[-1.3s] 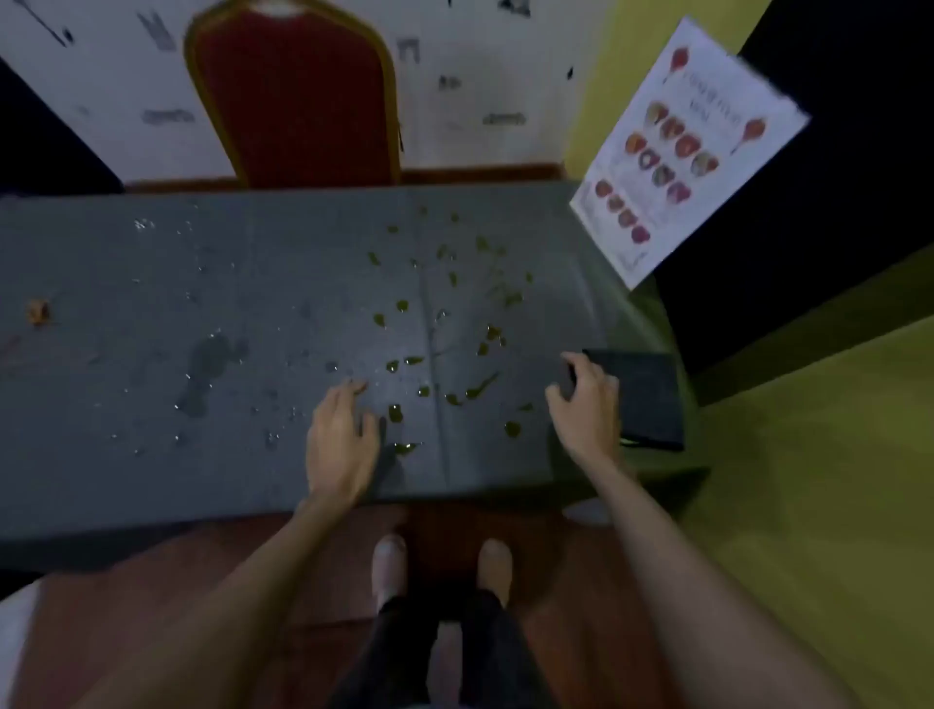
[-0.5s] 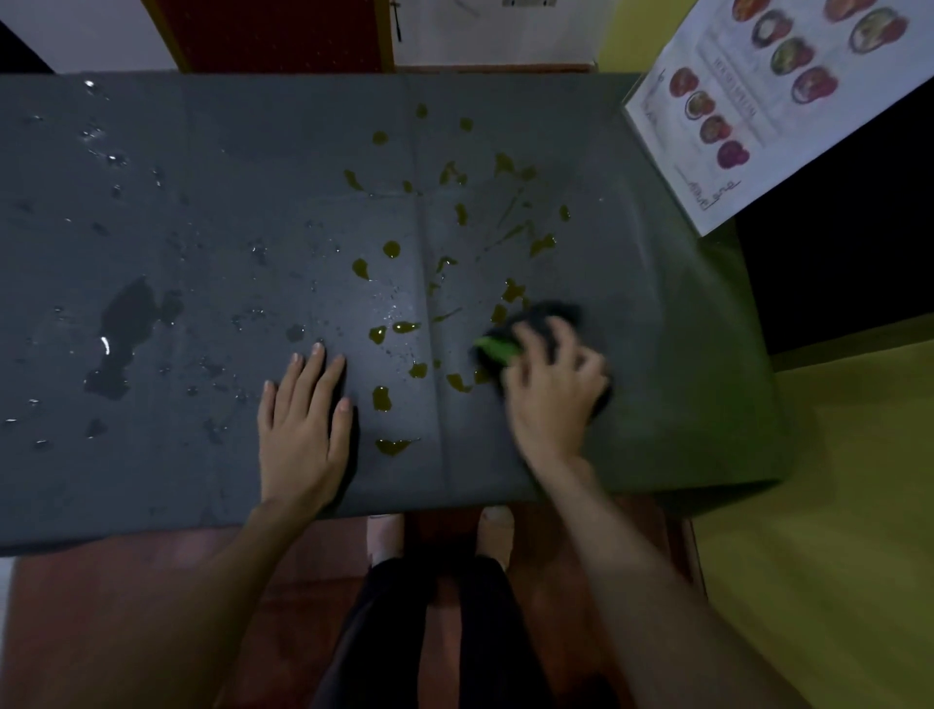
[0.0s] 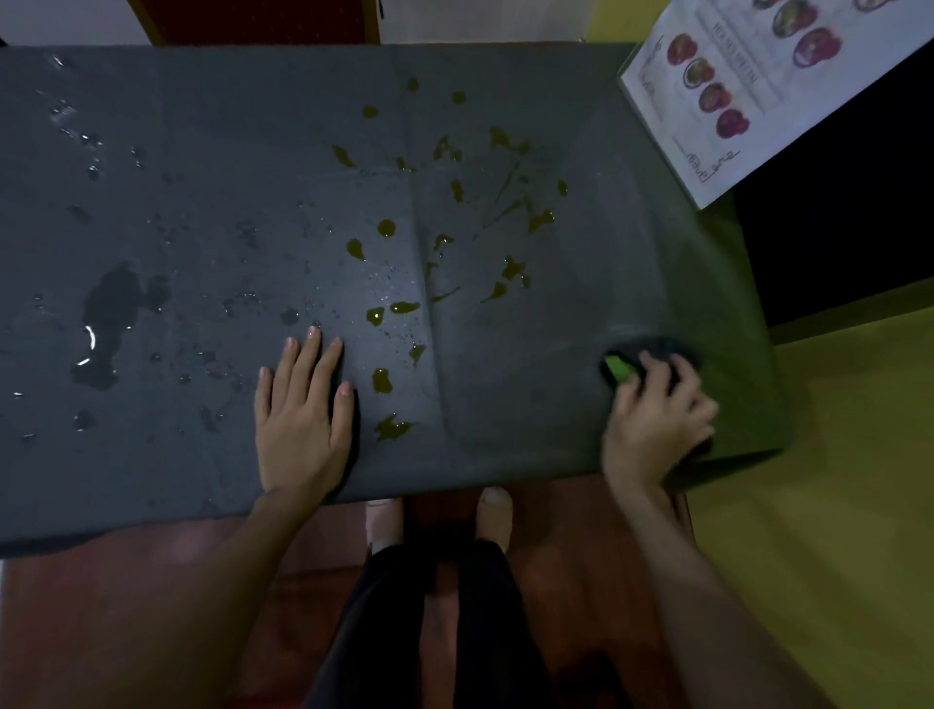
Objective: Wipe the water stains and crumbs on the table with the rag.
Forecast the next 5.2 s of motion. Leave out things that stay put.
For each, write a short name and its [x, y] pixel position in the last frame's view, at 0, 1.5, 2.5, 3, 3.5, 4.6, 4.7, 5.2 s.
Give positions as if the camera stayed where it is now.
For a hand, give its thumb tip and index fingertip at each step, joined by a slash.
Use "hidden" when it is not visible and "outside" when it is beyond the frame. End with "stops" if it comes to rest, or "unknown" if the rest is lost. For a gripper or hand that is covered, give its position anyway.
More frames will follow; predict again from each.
dark gray and green rag: [652, 386] [557, 218] [394, 225] [428, 74] [513, 80] [339, 257] [424, 204] [285, 354]
left hand: [339, 382]/[328, 342] [307, 237]/[295, 200] [286, 192]/[288, 177] [279, 173]/[268, 143] [273, 179]/[260, 145] [235, 174]/[243, 163] [233, 216]/[237, 196] [210, 340]/[209, 299]
right hand: [635, 380]/[643, 369] [553, 212]/[566, 189] [430, 259]/[387, 242] [431, 98]/[420, 60] [518, 81]/[518, 54] [384, 276]/[345, 271] [461, 229]/[428, 207] [331, 376]/[281, 366]

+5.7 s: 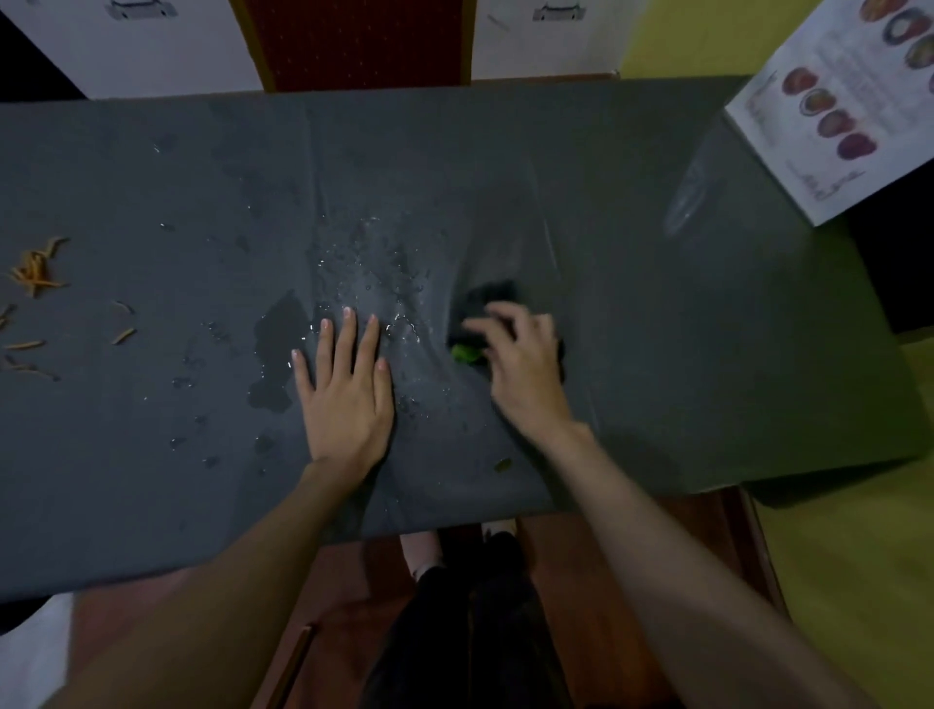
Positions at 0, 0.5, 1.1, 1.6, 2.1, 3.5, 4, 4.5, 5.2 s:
dark gray and green rag: [499, 329] [594, 378] [592, 437] [641, 349] [415, 423] [359, 328] [345, 158] [413, 108] [210, 114]
left hand: [376, 360]/[366, 319] [378, 361]/[366, 320] [315, 404]/[302, 364] [285, 410]/[275, 365] [277, 404]/[273, 362] [251, 319]/[239, 286] [222, 247]/[199, 222] stops
right hand: [503, 353]/[474, 325] [589, 402]/[574, 367] [582, 459]/[579, 428] [645, 348]/[652, 321] [440, 436]/[411, 422] [383, 333]/[347, 330] [349, 175]/[322, 149] [409, 104]/[409, 80] [213, 116]/[186, 97]

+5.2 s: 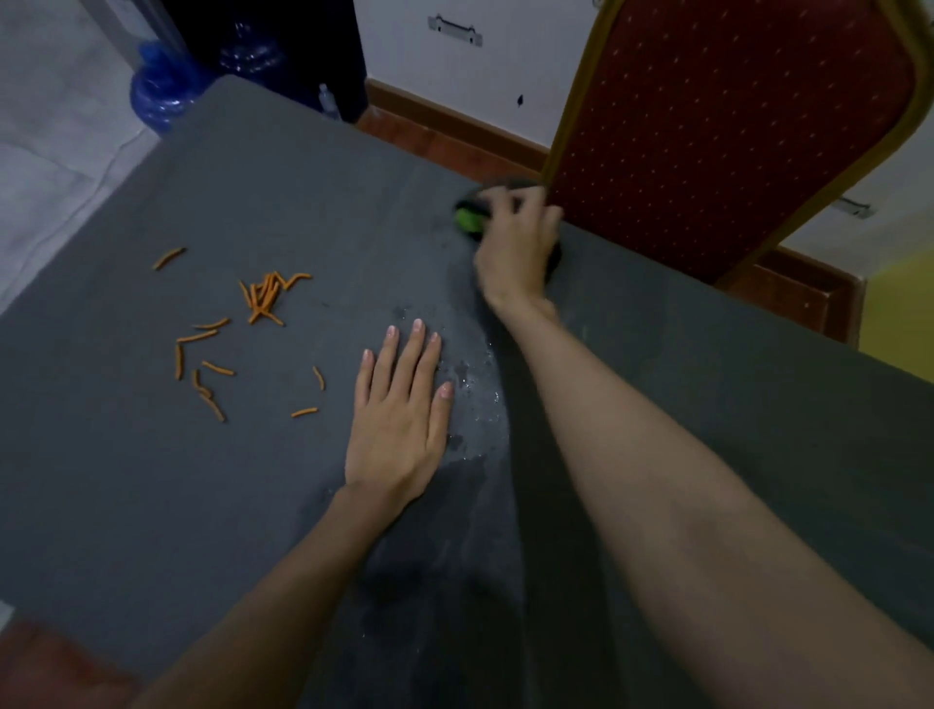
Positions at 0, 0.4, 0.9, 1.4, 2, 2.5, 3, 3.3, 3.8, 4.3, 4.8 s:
dark gray and green rag: [504, 224] [625, 300] [570, 409] [413, 459] [387, 402] [507, 470] [552, 569] [434, 483] [386, 661] outside outside
left hand: [442, 383]/[431, 335] [400, 447]/[400, 398] [325, 498]/[342, 450] [287, 507]/[309, 455] [287, 506]/[312, 454] [243, 537]/[264, 472] [240, 537]/[260, 473] [227, 538]/[254, 471] [223, 537]/[252, 470] [233, 539]/[254, 471] [240, 543]/[253, 471]
right hand: [506, 228]/[491, 197] [629, 305]/[616, 275] [590, 427]/[565, 393] [439, 476]/[404, 455] [410, 422]/[377, 408] [506, 499]/[497, 456] [561, 606]/[552, 553] [415, 492]/[416, 450] [397, 683]/[363, 654] outside/[385, 708] outside

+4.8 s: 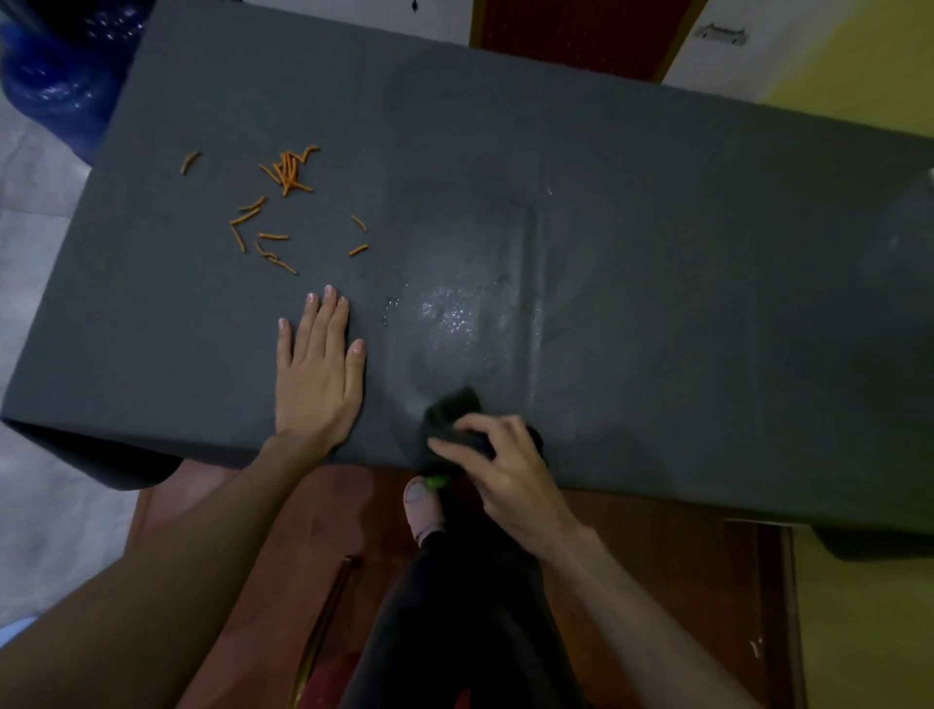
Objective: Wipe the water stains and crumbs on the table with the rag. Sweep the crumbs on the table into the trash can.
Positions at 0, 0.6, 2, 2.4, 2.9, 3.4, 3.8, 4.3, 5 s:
dark gray and green rag: [464, 436] [426, 426] [416, 321] [456, 240] [397, 140] [349, 177] [345, 223] [294, 186] [312, 233]
bunch of orange stick crumbs: [285, 184] [285, 184] [285, 184] [285, 184] [285, 184] [285, 184] [264, 218] [202, 187] [182, 184]
left hand: [352, 340]/[337, 298] [290, 365]/[291, 337] [167, 295]/[175, 268] [168, 267]/[170, 239] [156, 256]/[158, 236] [152, 228]/[157, 203] [123, 231]/[140, 203] [99, 227]/[122, 199] outside
right hand: [474, 454]/[442, 430] [433, 450]/[402, 413] [403, 324]/[383, 288] [416, 234]/[432, 208] [374, 125]/[377, 99] [325, 176]/[314, 135] [285, 205]/[304, 177] [234, 169]/[252, 136] [72, 212]/[79, 199]

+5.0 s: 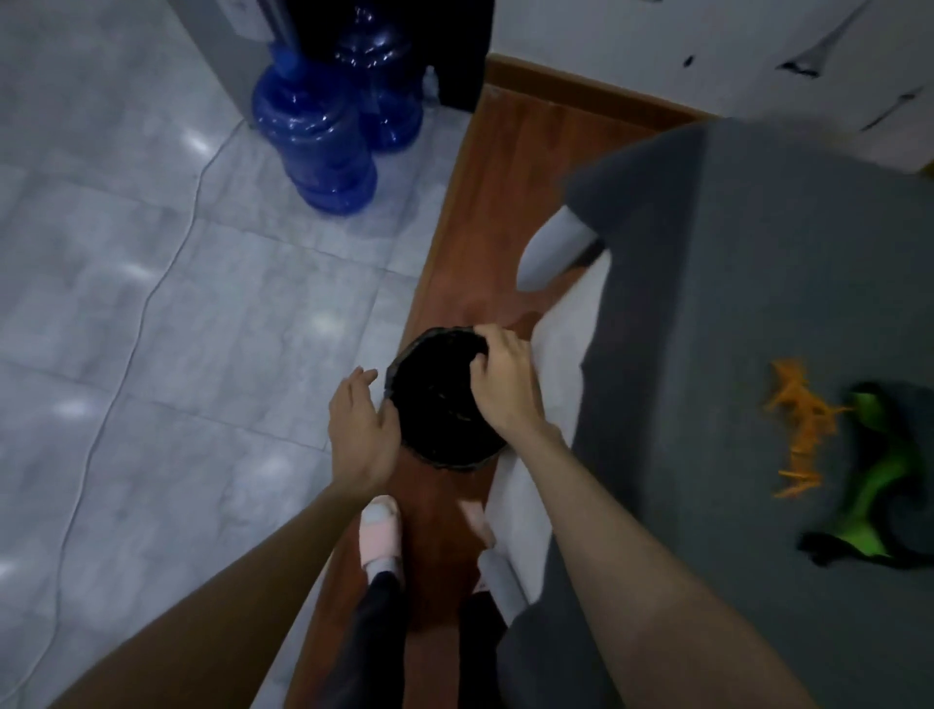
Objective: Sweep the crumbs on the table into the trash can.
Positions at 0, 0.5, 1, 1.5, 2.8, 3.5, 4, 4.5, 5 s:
dark gray and green rag: [880, 475] [880, 475] [880, 475] [880, 475] [914, 438] [827, 410] [714, 384] [789, 444] [789, 444]
round black trash can: [448, 398] [455, 397] [420, 361] [417, 356] [479, 362] [485, 355] [483, 362] [425, 361] [441, 379]
bunch of orange stick crumbs: [803, 420] [803, 420] [803, 420] [803, 420] [803, 420] [456, 398] [474, 410] [422, 391] [437, 396]
left hand: [383, 401]/[372, 371] [415, 436]/[413, 430] [370, 407]/[339, 376] [324, 445]/[291, 374] [375, 453]/[353, 376] [377, 434]/[361, 362] [374, 439]/[352, 365] [338, 408]/[328, 355] [387, 372]/[386, 371]
right hand: [485, 352]/[479, 328] [497, 376]/[517, 350] [492, 346]/[520, 336] [575, 321]/[605, 269] outside [836, 450]/[911, 383] [738, 430]/[772, 352] [520, 336]/[545, 308] [491, 361]/[510, 363]

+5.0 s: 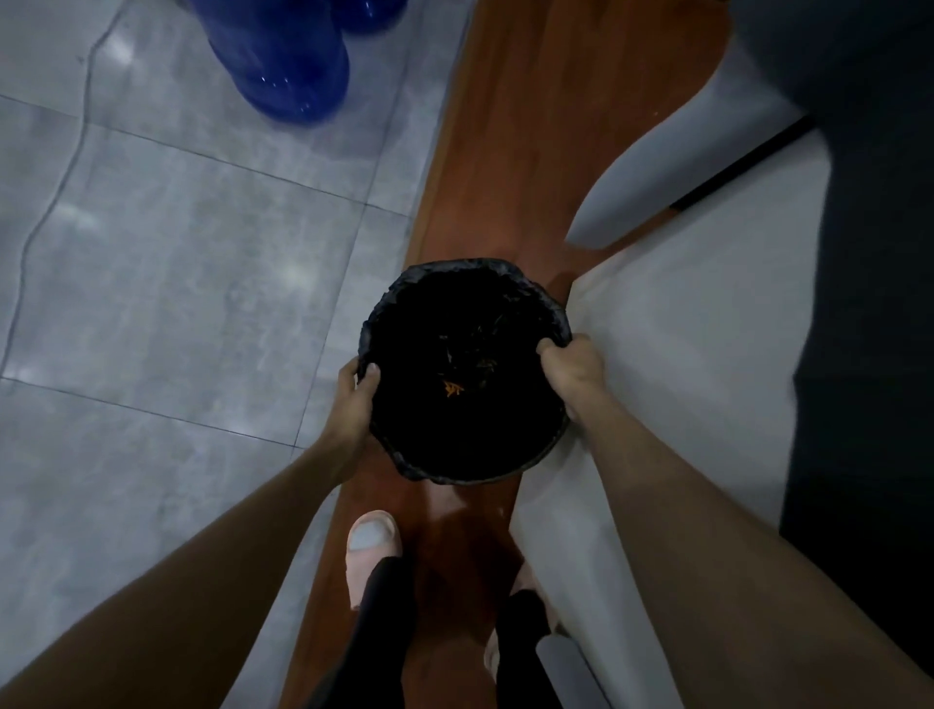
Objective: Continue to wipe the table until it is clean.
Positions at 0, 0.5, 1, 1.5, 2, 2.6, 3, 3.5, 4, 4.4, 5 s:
round black trash can: [466, 371] [477, 395] stops
left hand: [380, 364]/[378, 358] [351, 359]/[336, 349] [471, 695]/[361, 498] unknown
right hand: [542, 340]/[565, 341] [520, 352]/[571, 319] unknown

